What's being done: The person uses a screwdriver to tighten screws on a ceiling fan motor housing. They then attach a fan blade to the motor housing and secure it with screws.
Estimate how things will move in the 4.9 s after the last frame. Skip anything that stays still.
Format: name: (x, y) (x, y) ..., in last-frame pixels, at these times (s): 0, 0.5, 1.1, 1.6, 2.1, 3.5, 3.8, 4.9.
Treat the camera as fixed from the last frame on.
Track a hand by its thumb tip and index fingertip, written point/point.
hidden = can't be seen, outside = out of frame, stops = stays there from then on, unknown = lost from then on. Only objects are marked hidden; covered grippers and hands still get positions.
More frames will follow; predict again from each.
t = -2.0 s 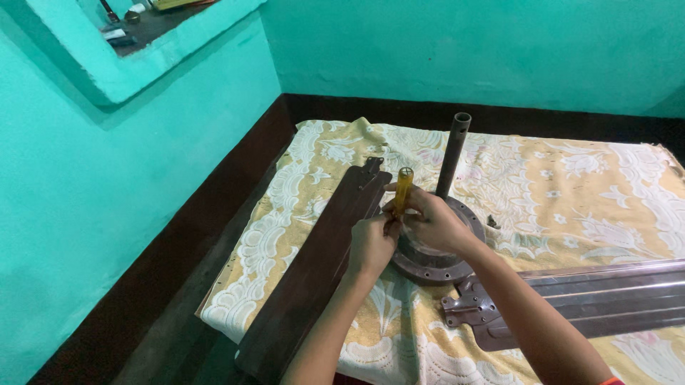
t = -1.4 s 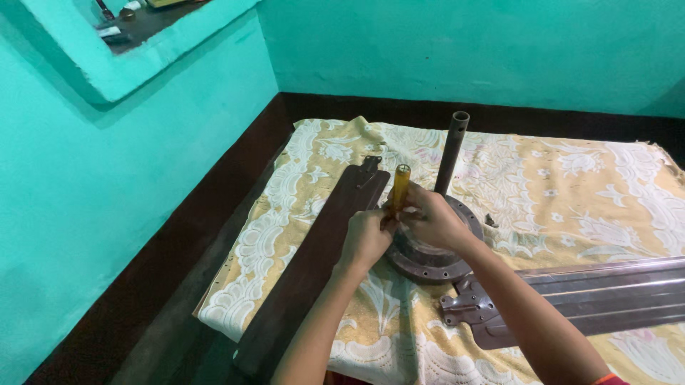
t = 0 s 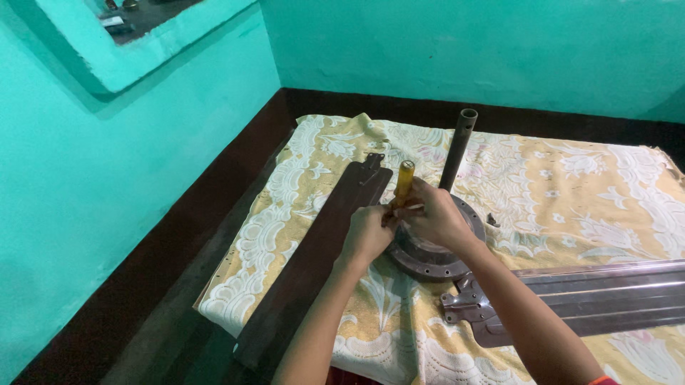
yellow-handled screwdriver: (402, 189) (397, 193) (406, 184) (391, 189) (380, 183) (394, 191) (397, 186) (403, 188)
left hand: (398, 214)/(392, 217) (399, 216)/(394, 207) (406, 206)/(393, 187) (398, 195)/(398, 185) (392, 198)/(386, 183) (404, 205)/(405, 207) (405, 205)/(404, 207) (413, 214)/(405, 210)
right hand: (400, 216)/(400, 198) (395, 195)/(395, 160) (381, 186)/(393, 154) (377, 187)/(376, 159) (372, 185)/(369, 148) (384, 187)/(375, 154) (383, 185)/(378, 149) (387, 187)/(382, 152)

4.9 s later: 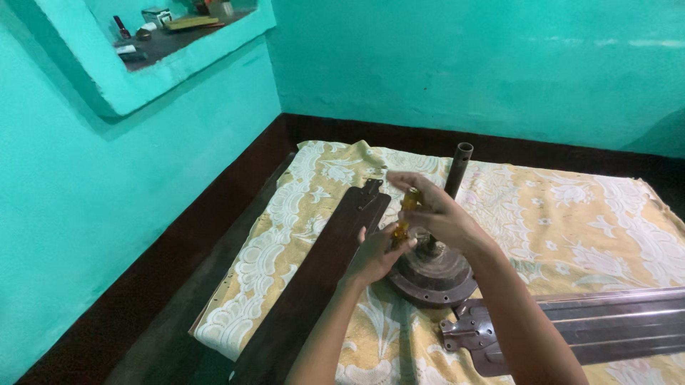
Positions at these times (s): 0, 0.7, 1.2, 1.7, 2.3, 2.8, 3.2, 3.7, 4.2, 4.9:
left hand: (415, 242)/(407, 237) (405, 241)/(401, 247) (401, 243)/(397, 242) (403, 242)/(400, 239) (400, 246)/(393, 248) (402, 244)/(400, 241) (395, 244)/(397, 239) (398, 239)/(401, 234) (397, 243)/(400, 238) (401, 244)/(396, 238)
right hand: (392, 215)/(387, 182) (391, 215)/(390, 176) (393, 213)/(399, 182) (394, 216)/(401, 182) (396, 209)/(401, 184) (398, 213)/(404, 187) (404, 218)/(392, 180) (401, 209)/(395, 183) (403, 211)/(397, 185) (401, 214)/(393, 190)

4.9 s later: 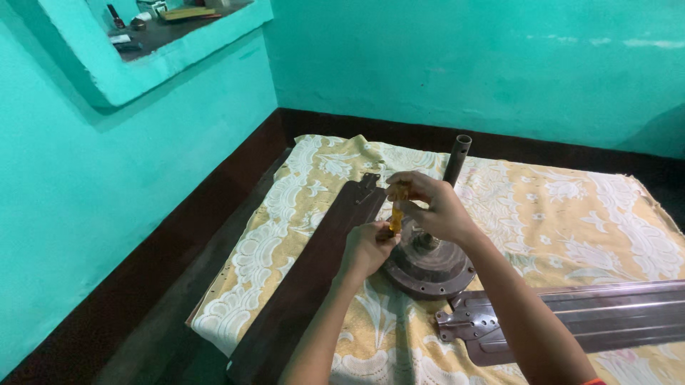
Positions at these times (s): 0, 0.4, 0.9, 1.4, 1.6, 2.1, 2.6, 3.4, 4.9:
yellow-handled screwdriver: (397, 212) (400, 211) (401, 213) (400, 214) (399, 205) (393, 202) (400, 210) (401, 212) (480, 220)
left hand: (398, 235)/(393, 229) (397, 233)/(392, 228) (400, 234)/(392, 227) (400, 236)/(392, 229) (401, 229)/(394, 223) (399, 229)/(396, 220) (407, 232)/(405, 227) (410, 236)/(405, 232) (464, 241)/(468, 231)
right hand: (398, 205)/(391, 181) (405, 205)/(396, 182) (407, 206)/(395, 183) (399, 207)/(396, 184) (391, 206)/(395, 179) (393, 203)/(397, 172) (396, 198)/(392, 174) (397, 203)/(391, 170) (472, 277)/(469, 264)

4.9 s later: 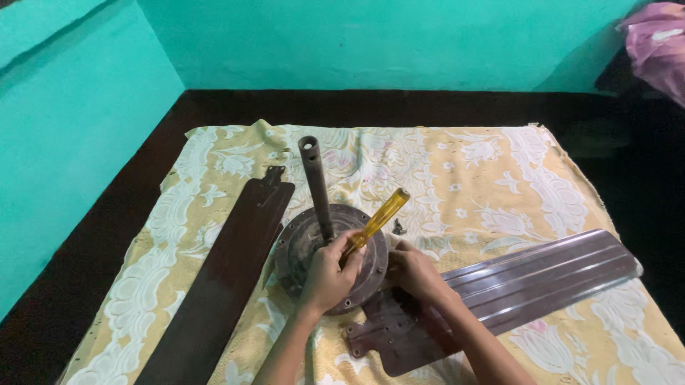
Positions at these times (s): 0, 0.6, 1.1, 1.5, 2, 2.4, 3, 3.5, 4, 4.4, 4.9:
yellow-handled screwdriver: (376, 222) (311, 229) (338, 214) (333, 229) (322, 239) (275, 224) (280, 263) (295, 251) (301, 242) (337, 219) (359, 222)
ceiling fan motor housing with downrod: (330, 257) (330, 264) (322, 257) (324, 268) (318, 270) (295, 268) (294, 271) stops
left hand: (360, 251)/(364, 237) (306, 243)/(303, 228) (336, 199)/(327, 207) (333, 233)/(335, 212) (320, 219)/(313, 209) (303, 208)/(298, 189) (298, 228)/(306, 233) (313, 226)/(319, 232) (317, 228)/(323, 248) (349, 220)/(350, 219) (372, 252)/(361, 221)
right hand: (387, 274)/(383, 260) (374, 218)/(367, 218) (367, 213)/(371, 211) (386, 254)/(383, 252) (374, 240)/(381, 253) (356, 295)/(355, 292) (358, 276)/(348, 268) (353, 277)/(346, 269) (355, 280)/(348, 270) (356, 257)/(348, 209) (350, 239)/(338, 211)

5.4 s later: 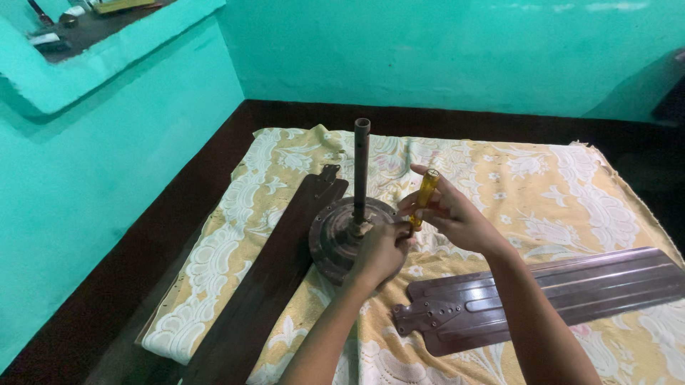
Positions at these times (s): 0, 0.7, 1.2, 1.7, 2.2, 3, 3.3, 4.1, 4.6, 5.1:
yellow-handled screwdriver: (423, 201) (421, 199) (422, 197) (418, 199) (416, 204) (404, 199) (407, 203) (416, 201) (410, 197) (411, 195)
left hand: (413, 238)/(413, 238) (415, 236)/(418, 228) (414, 234)/(416, 228) (413, 236)/(412, 230) (415, 234)/(411, 227) (418, 226)/(401, 203) (412, 227)/(409, 213) (422, 220)/(420, 218) (420, 219)/(418, 207) (413, 221)/(415, 210)
right hand: (421, 214)/(413, 167) (417, 212)/(410, 168) (417, 211)/(409, 171) (415, 210)/(406, 183) (409, 204)/(407, 174) (401, 196)/(404, 168) (410, 198)/(405, 177) (407, 201)/(404, 166) stops

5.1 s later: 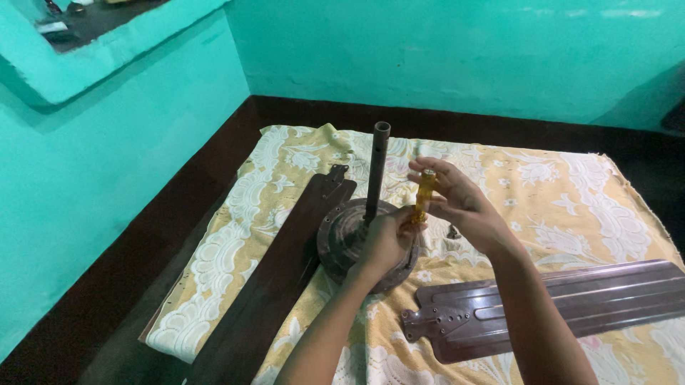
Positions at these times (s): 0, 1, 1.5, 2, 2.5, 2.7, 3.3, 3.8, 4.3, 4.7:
yellow-handled screwdriver: (423, 199) (427, 205) (429, 202) (435, 202) (416, 202) (410, 203) (425, 203) (417, 195) stops
left hand: (423, 225)/(425, 213) (425, 228)/(429, 219) (439, 235)/(423, 211) (436, 229)/(425, 221) (429, 222)/(431, 212) (419, 225)/(420, 217) (434, 220)/(430, 212) (425, 214)/(420, 209) (429, 221)/(412, 197) (421, 219)/(416, 206)
right hand: (426, 204)/(420, 166) (421, 199)/(425, 170) (425, 198)/(435, 172) (426, 202)/(437, 186) (418, 198)/(420, 172) (420, 199)/(420, 170) (414, 202)/(414, 171) (427, 207)/(423, 172) (414, 200)/(432, 189) (417, 199)/(430, 167)

